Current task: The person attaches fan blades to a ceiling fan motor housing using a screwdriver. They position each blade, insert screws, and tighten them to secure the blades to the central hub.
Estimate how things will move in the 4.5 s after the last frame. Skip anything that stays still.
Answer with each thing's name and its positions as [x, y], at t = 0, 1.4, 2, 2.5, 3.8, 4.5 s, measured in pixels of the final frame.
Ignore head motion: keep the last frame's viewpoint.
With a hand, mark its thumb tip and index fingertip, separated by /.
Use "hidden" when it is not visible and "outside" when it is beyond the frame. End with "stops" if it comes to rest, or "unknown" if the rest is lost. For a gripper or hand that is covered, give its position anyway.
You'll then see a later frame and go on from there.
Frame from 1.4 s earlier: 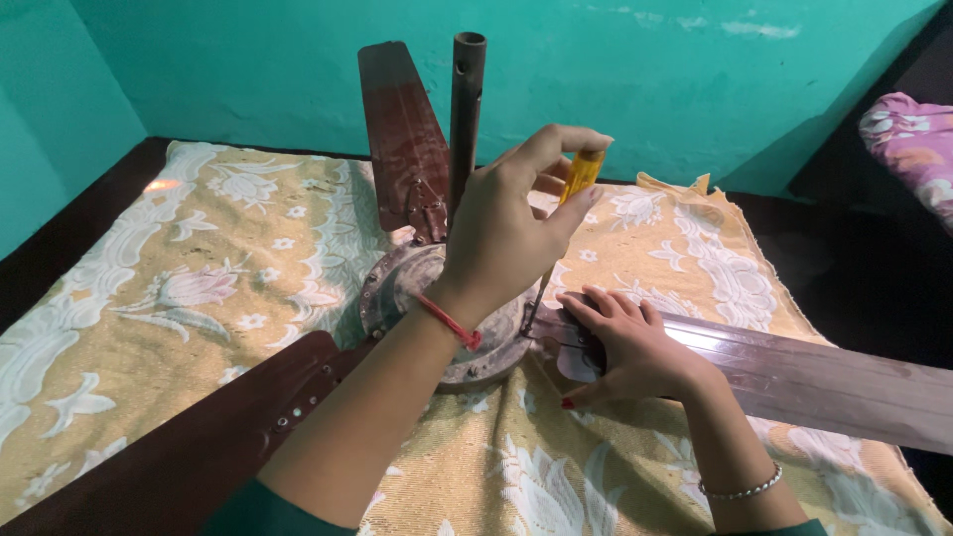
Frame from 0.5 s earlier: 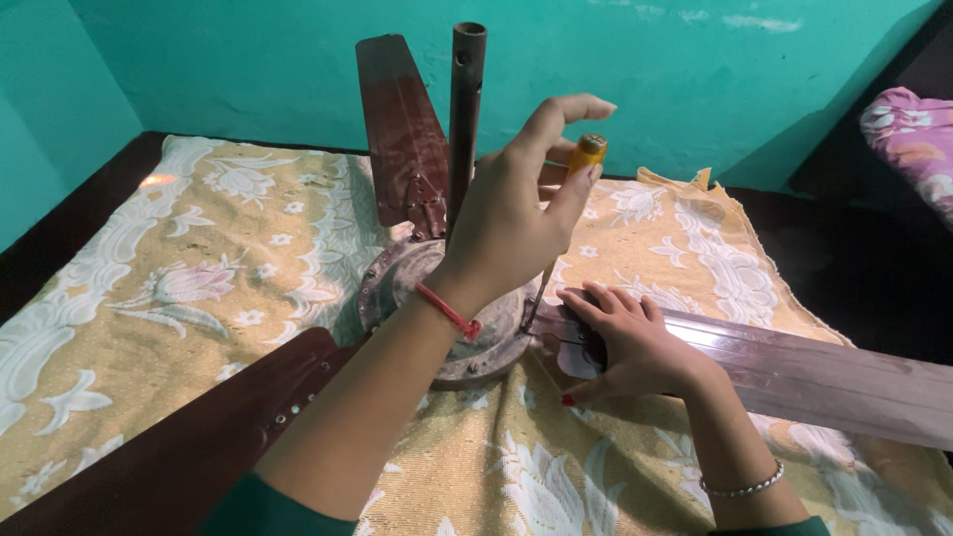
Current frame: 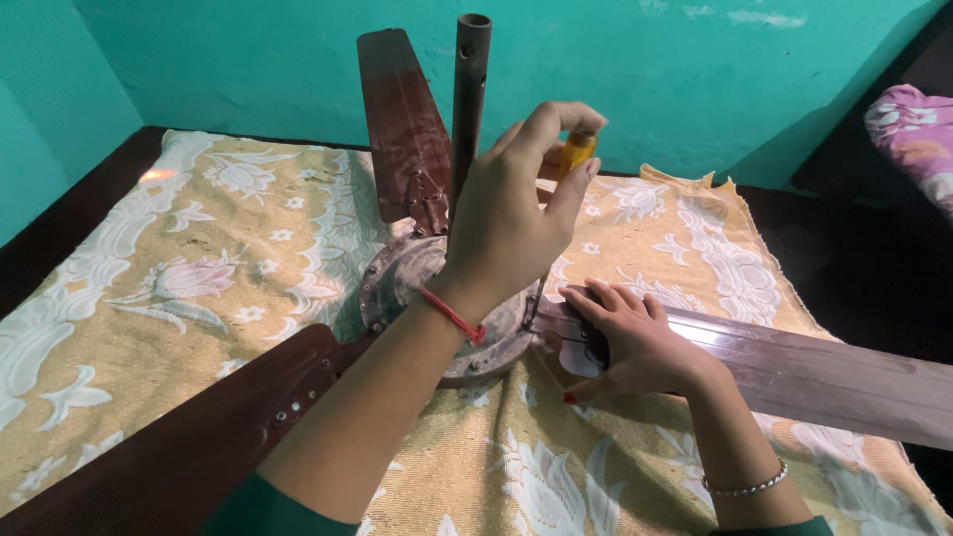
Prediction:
left hand: [599, 161]/[596, 120] [635, 186]/[618, 148] [626, 171]/[616, 146] [628, 176]/[621, 141] [620, 187]/[615, 142] [609, 178]/[618, 132]

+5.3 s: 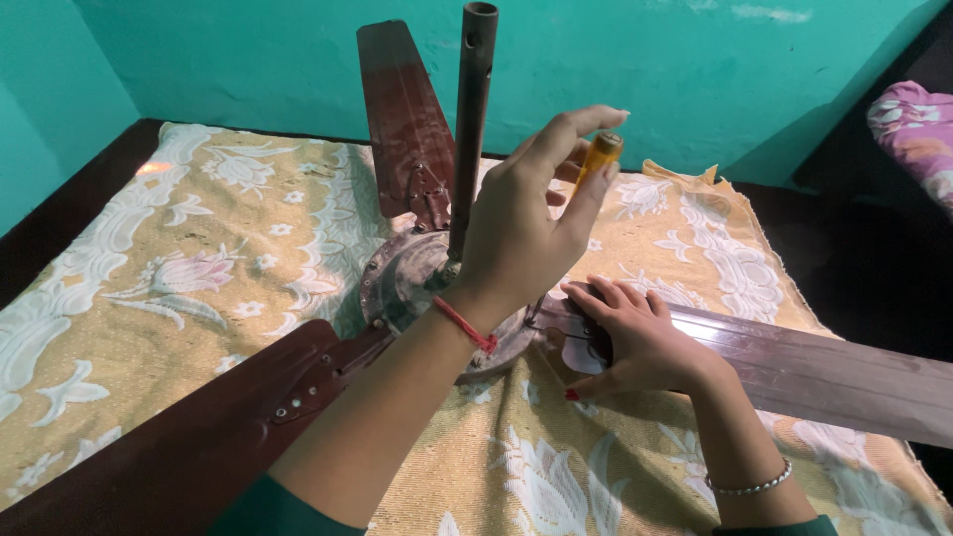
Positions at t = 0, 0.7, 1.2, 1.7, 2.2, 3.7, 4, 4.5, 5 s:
yellow-handled screwdriver: [581, 207] [580, 208] [581, 209] [592, 213] [578, 207] [592, 211] [592, 211] [593, 211] [535, 253]
left hand: [615, 170]/[619, 120] [619, 179]/[617, 129] [627, 182]/[629, 131] [635, 189]/[648, 138] [619, 197]/[615, 112] [628, 204]/[614, 150] [628, 203]/[614, 145] [629, 200]/[619, 134] [553, 213]/[529, 136]

